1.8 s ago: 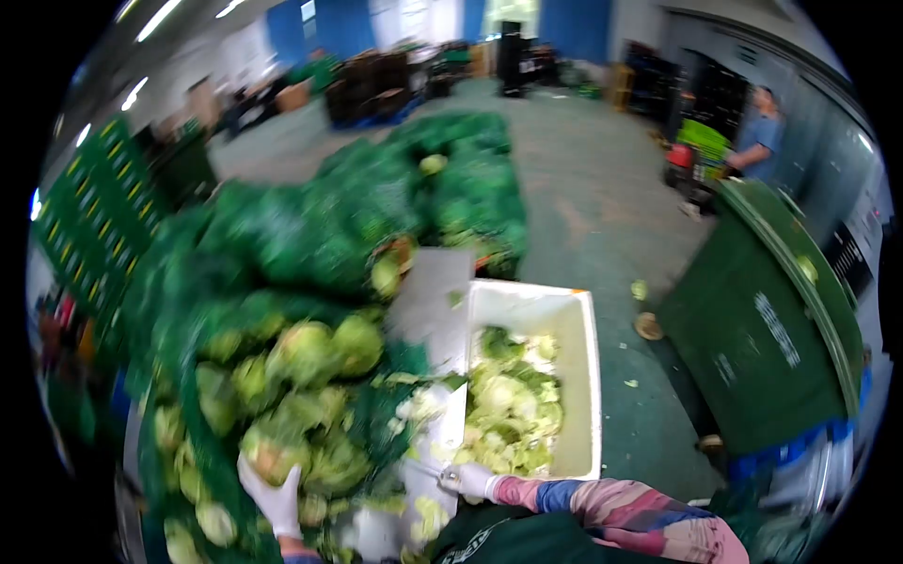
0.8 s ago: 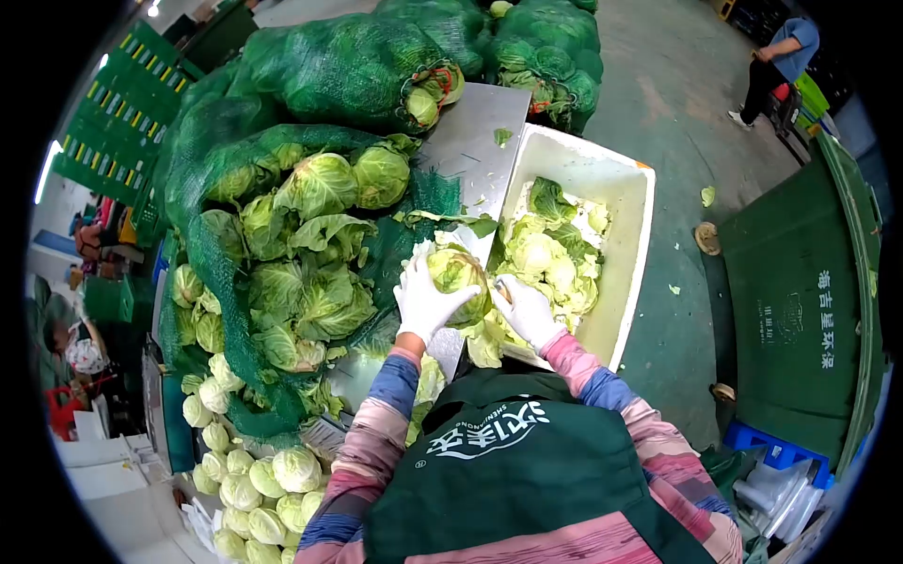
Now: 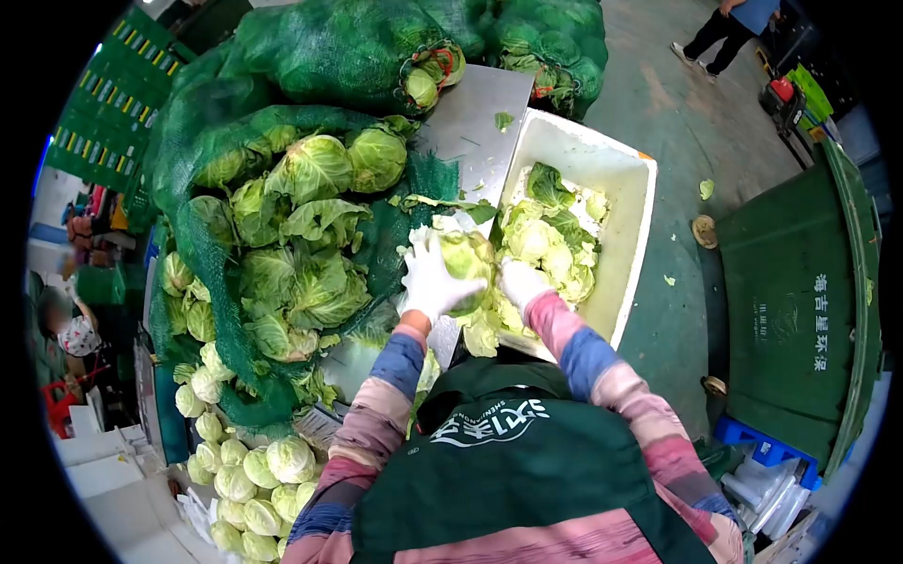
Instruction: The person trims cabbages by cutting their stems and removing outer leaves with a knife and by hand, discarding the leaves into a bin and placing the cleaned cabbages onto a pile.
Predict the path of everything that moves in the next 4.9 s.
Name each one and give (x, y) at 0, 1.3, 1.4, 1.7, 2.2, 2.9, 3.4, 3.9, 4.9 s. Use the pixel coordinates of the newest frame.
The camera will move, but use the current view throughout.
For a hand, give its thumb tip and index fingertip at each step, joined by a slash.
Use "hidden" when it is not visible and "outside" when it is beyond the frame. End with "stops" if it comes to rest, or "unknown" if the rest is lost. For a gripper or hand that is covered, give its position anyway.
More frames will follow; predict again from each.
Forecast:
curved metal knife: hidden hidden hidden (438, 283) (541, 243) (485, 238) (460, 256) (438, 265) (419, 274)
pale green cabbage: (461, 268) (423, 301) (425, 298) (422, 293) (410, 305) (410, 318) (431, 331) (415, 301) (421, 282)
left hand: (478, 288)/(431, 232) (431, 323)/(382, 281) (432, 317)/(382, 281) (435, 297)/(395, 306) (411, 321)/(394, 309) (401, 344)/(384, 326) (430, 365)/(396, 323) (437, 327)/(378, 296) (446, 304)/(401, 256)
right hand: (497, 272)/(504, 268) (495, 231)/(496, 217) (484, 250)/(485, 233) (448, 298)/(463, 274) (526, 259)/(540, 246) (479, 275)/(495, 253) (460, 287)/(473, 276) (433, 301)/(446, 269) (436, 299)/(448, 260)

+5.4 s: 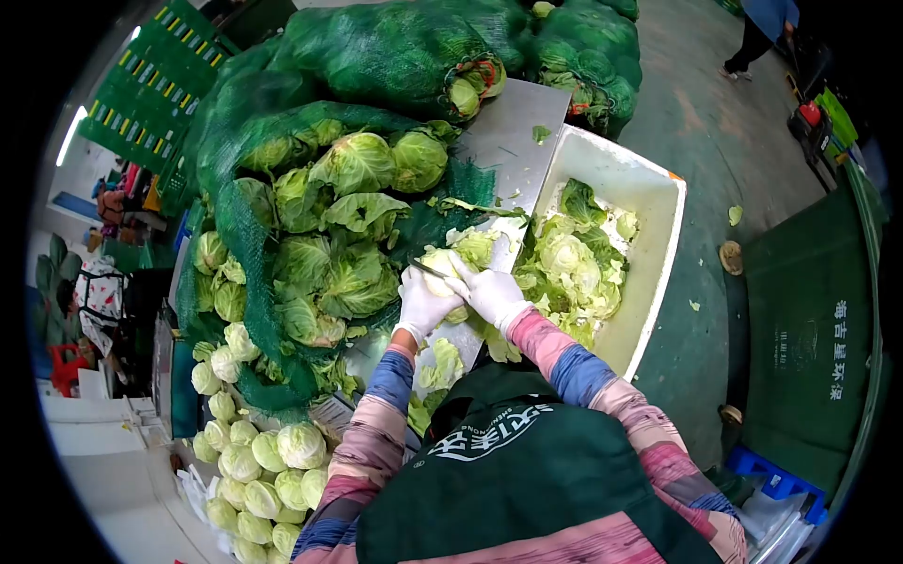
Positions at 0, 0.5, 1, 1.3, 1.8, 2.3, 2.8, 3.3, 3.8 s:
curved metal knife: (430, 269) (441, 258) (507, 250) (436, 275) (460, 243) (494, 244) (492, 233) (467, 259) (518, 248)
pale green cabbage: (439, 281) (444, 295) (441, 314) (442, 303) (449, 311) (444, 303) (464, 285) (469, 286) (452, 284)
left hand: (467, 299)/(420, 261) (465, 311)/(413, 273) (458, 343)/(414, 296) (468, 329)/(416, 286) (465, 343)/(419, 290) (440, 304)/(420, 294) (482, 316)/(434, 263) (495, 310)/(451, 261) (471, 305)/(424, 272)
right hand: (454, 276)/(458, 251) (456, 296)/(469, 241) (503, 280)/(513, 268) (444, 317)/(460, 266) (468, 270)/(483, 267) (495, 278)/(519, 251) (490, 260)/(493, 270) (481, 276)/(491, 250) (506, 267)/(531, 236)

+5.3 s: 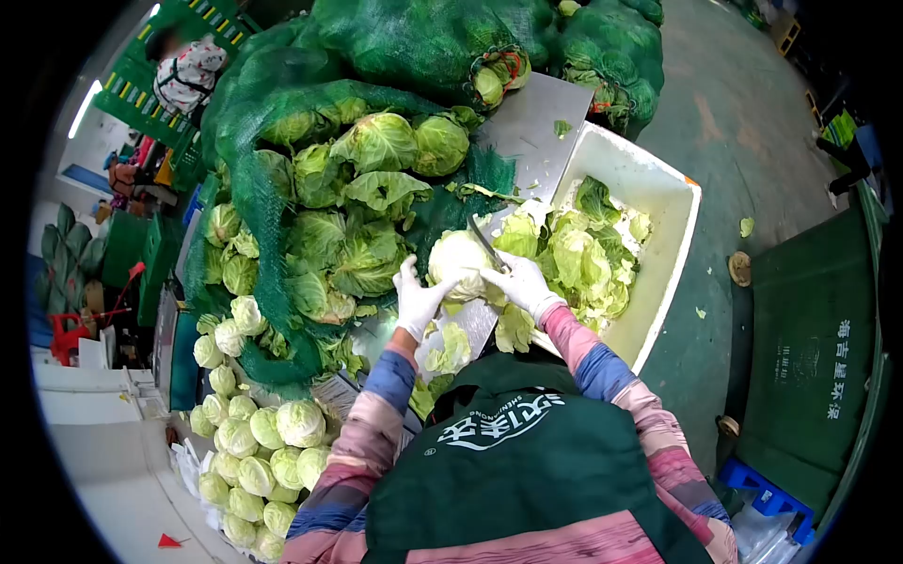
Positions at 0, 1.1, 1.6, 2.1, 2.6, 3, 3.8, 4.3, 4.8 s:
curved metal knife: (484, 243) (587, 216) (498, 235) (500, 233) (512, 240) (514, 244) (385, 282) (469, 211) (433, 258)
pale green cabbage: (461, 264) (477, 280) (502, 289) (505, 293) (506, 293) (480, 284) (373, 301) (377, 324) (401, 350)
left hand: (454, 282)/(414, 256) (488, 303)/(451, 262) (504, 323)/(476, 259) (504, 328)/(483, 263) (501, 327)/(486, 259) (486, 298)/(459, 265) (381, 318)/(386, 286) (362, 327)/(403, 304) (358, 327)/(404, 301)
right hand: (482, 273)/(493, 256) (575, 232)/(590, 224) (504, 269)/(516, 254) (519, 269)/(522, 260) (536, 255)/(538, 256) (510, 270)/(517, 255) (406, 321)/(405, 253) (474, 263)/(485, 214) (419, 289)/(421, 293)

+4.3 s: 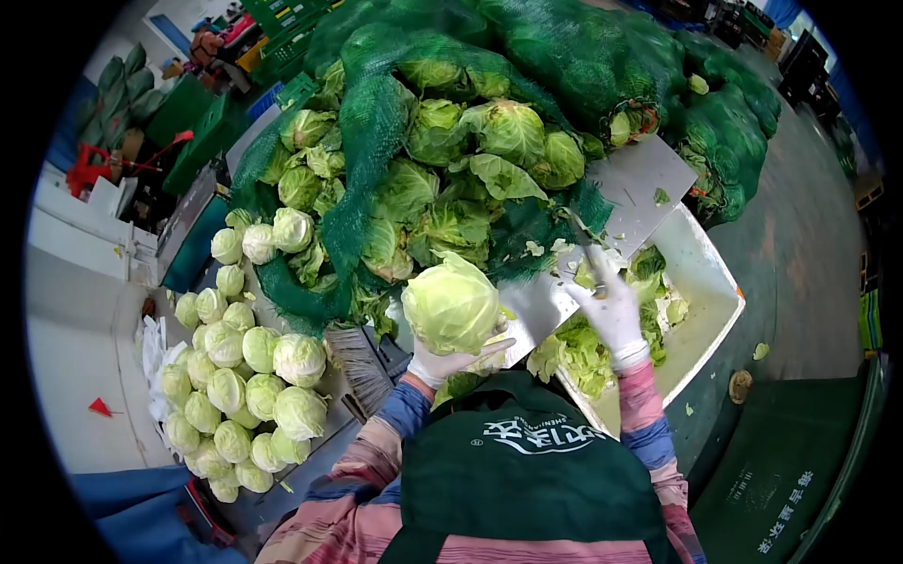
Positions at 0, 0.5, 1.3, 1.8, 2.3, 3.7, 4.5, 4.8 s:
curved metal knife: (584, 243) (539, 270) (538, 315) (543, 309) (591, 276) (560, 283) (566, 276) (569, 280)
pale green cabbage: (451, 306) (471, 342) (183, 314) (192, 274) hidden hidden hidden hidden
leafy green cabbage: (451, 233) (451, 233) (451, 233) (461, 233) (537, 275) (532, 282) (534, 285) (539, 292)
left hand: (425, 299)/(478, 295) (427, 298)/(486, 295) (178, 314)/(198, 292) (475, 232)/(444, 209) (540, 301)/(509, 246) (547, 307)/(532, 241) (542, 321)/(519, 258) (547, 300)/(519, 257)
right hand: (569, 290)/(595, 251) (513, 292)/(511, 296) (548, 328)/(545, 335) (539, 347)/(536, 337) (570, 298)/(579, 290) (563, 311)/(571, 309) (562, 307)/(565, 287) (596, 290)/(607, 266)

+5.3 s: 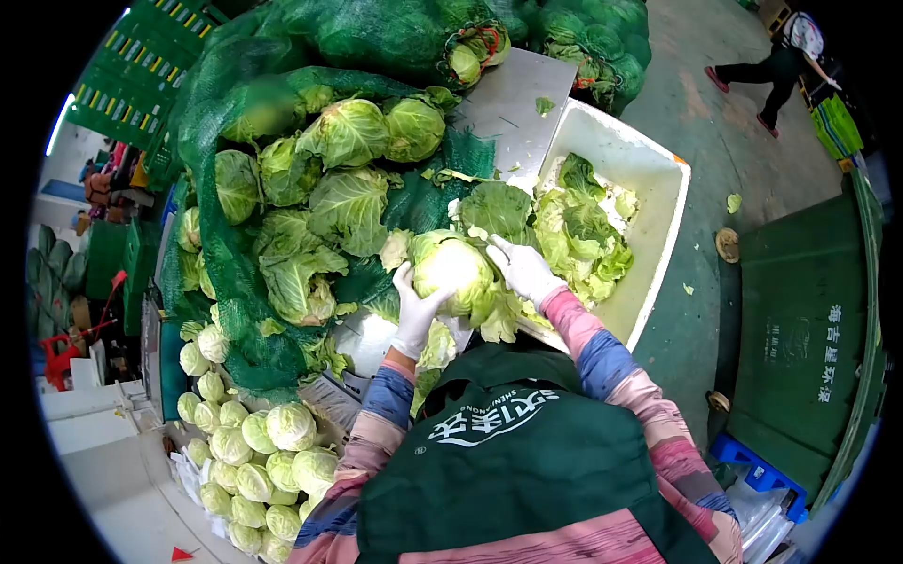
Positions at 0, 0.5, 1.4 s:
curved metal knife: (480, 245) (448, 260) (438, 260)
right hand: (488, 249)/(493, 238) (455, 271)/(467, 243) (453, 278)/(459, 246)

